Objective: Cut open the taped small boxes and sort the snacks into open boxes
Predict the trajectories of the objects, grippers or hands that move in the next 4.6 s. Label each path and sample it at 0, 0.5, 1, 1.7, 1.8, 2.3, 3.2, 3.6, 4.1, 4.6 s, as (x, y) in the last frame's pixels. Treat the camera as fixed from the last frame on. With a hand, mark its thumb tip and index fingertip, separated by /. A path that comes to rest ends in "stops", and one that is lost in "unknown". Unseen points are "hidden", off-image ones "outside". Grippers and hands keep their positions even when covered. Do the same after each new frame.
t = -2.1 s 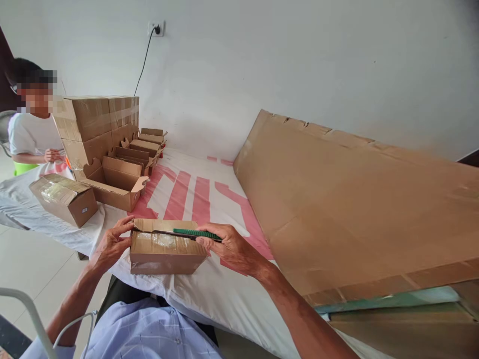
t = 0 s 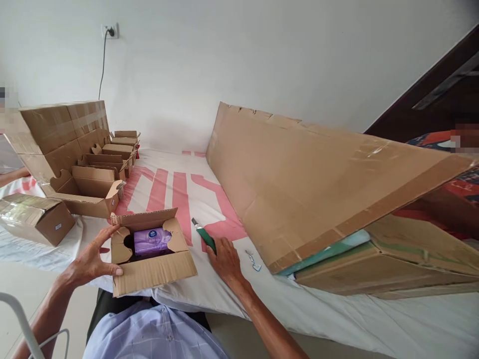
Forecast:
small brown cardboard box: (152, 252) (147, 245) (142, 249) (144, 248) (143, 247) (143, 246) (141, 251) stops
green utility knife: (206, 237) (214, 244) stops
purple packet: (152, 241) (152, 241) (152, 241) (152, 241) (152, 241) (141, 241) (138, 224) (128, 204) (135, 200) (137, 202)
left hand: (124, 268)/(123, 225) (121, 263)/(119, 219) (119, 258)/(116, 219) (103, 236)/(105, 219) (92, 236)/(93, 218) (111, 252)/(106, 230) (117, 233)/(109, 210) (123, 213)/(124, 192) (123, 211)/(126, 191) (125, 214)/(129, 192)
right hand: (212, 246)/(210, 243) (165, 243)/(172, 219) (159, 242)/(159, 213) (184, 232)/(180, 220) (185, 231)/(176, 222) (156, 246)/(154, 239) (151, 210)/(149, 208) unknown

